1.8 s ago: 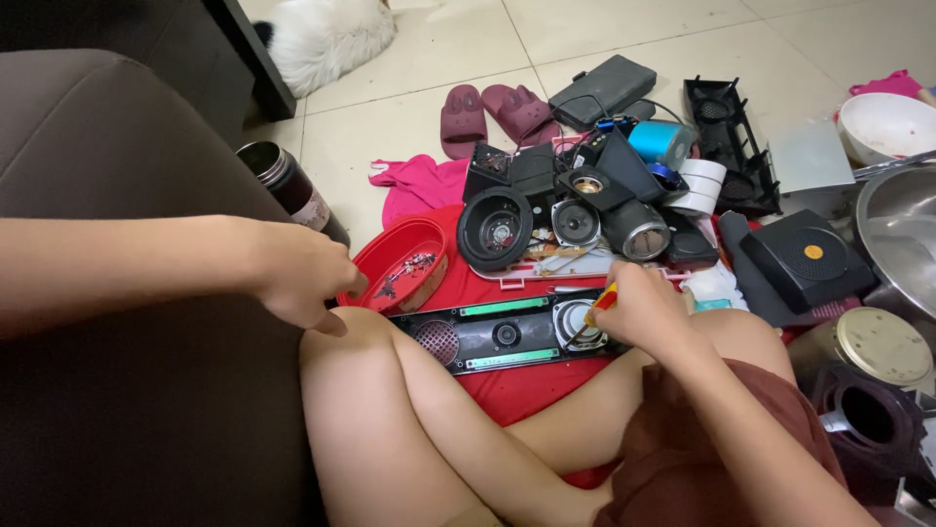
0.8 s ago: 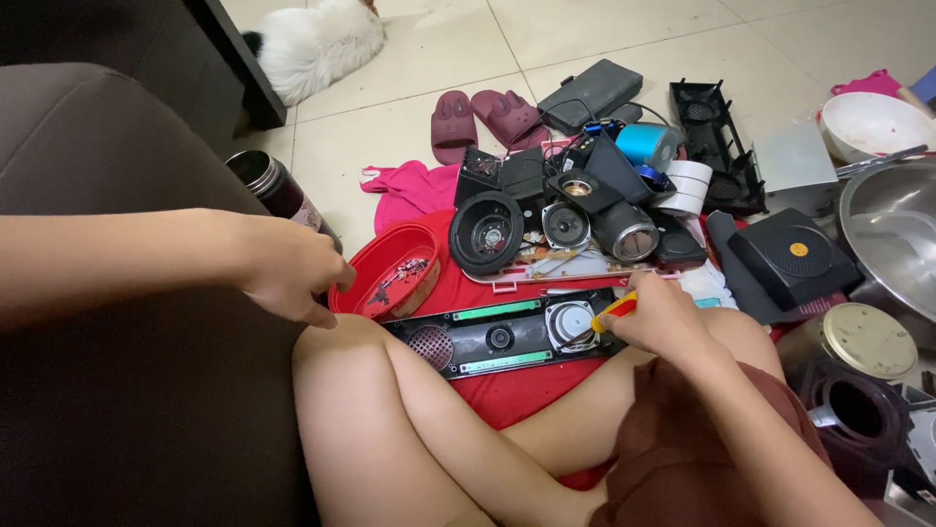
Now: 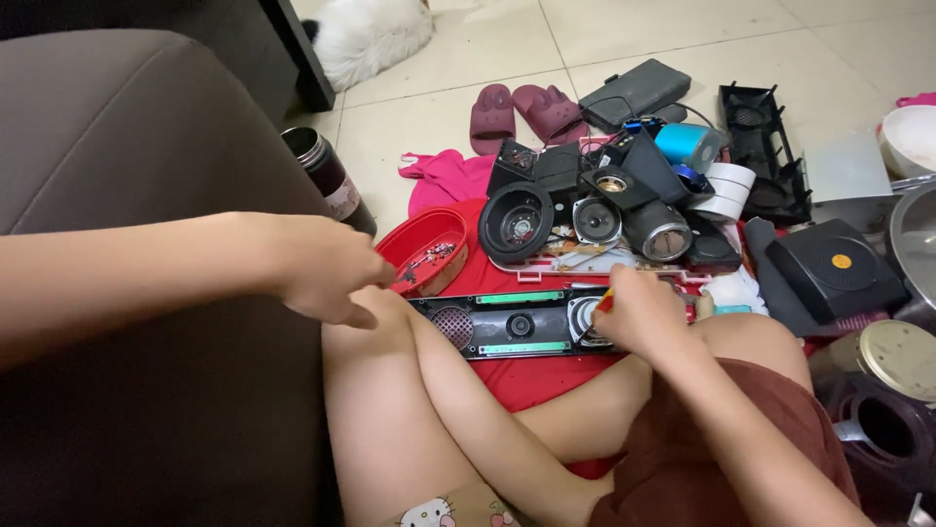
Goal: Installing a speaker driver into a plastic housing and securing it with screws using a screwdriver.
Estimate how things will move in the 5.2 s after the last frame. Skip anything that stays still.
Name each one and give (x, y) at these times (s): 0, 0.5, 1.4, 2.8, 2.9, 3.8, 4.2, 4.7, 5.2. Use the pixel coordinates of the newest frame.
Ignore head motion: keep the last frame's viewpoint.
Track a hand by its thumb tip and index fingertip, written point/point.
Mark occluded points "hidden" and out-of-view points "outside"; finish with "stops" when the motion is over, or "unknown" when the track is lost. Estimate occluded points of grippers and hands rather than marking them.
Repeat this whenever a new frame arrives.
left hand: (367, 318)/(368, 291) (402, 320)/(400, 295) (411, 339)/(409, 315) (361, 347)/(361, 316) (368, 345)/(367, 312) (398, 333)/(393, 306) (402, 300)/(399, 281) (387, 262)/(384, 238) (388, 266)/(384, 242)

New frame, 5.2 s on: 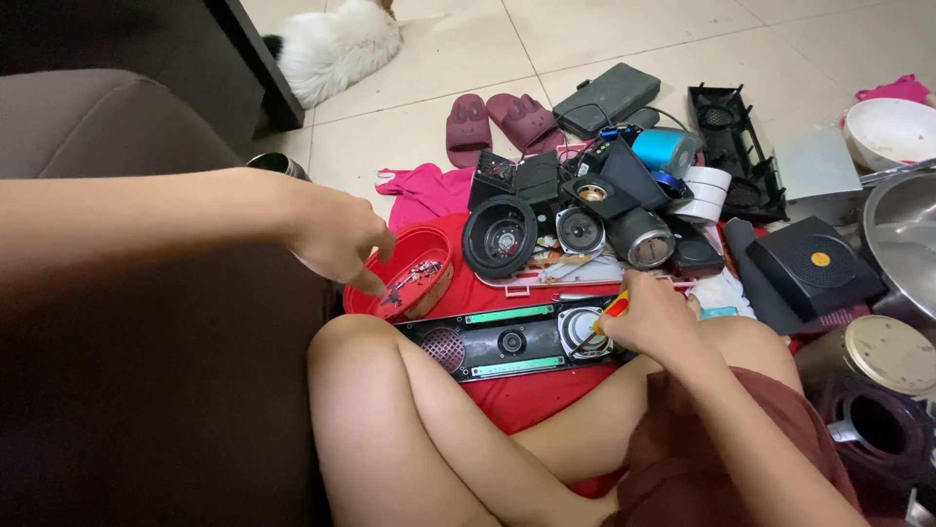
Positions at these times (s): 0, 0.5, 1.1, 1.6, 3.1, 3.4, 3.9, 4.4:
red and yellow screwdriver: (608, 313) (602, 313) (606, 312) (605, 309) (608, 307) (603, 306) (593, 300) (594, 301)
left hand: (378, 287)/(373, 260) (409, 341)/(403, 315) (360, 272)/(335, 266) (385, 319)/(358, 314) (380, 337)/(364, 327) (374, 329)/(354, 321) (347, 308)/(317, 303) (359, 309)/(333, 302)
right hand: (606, 321)/(623, 298) (603, 324)/(616, 301) (601, 322)/(620, 298) (605, 319)/(622, 293) (612, 317)/(620, 297) (603, 316)/(618, 298) (585, 313)/(608, 291) (586, 315)/(601, 286)

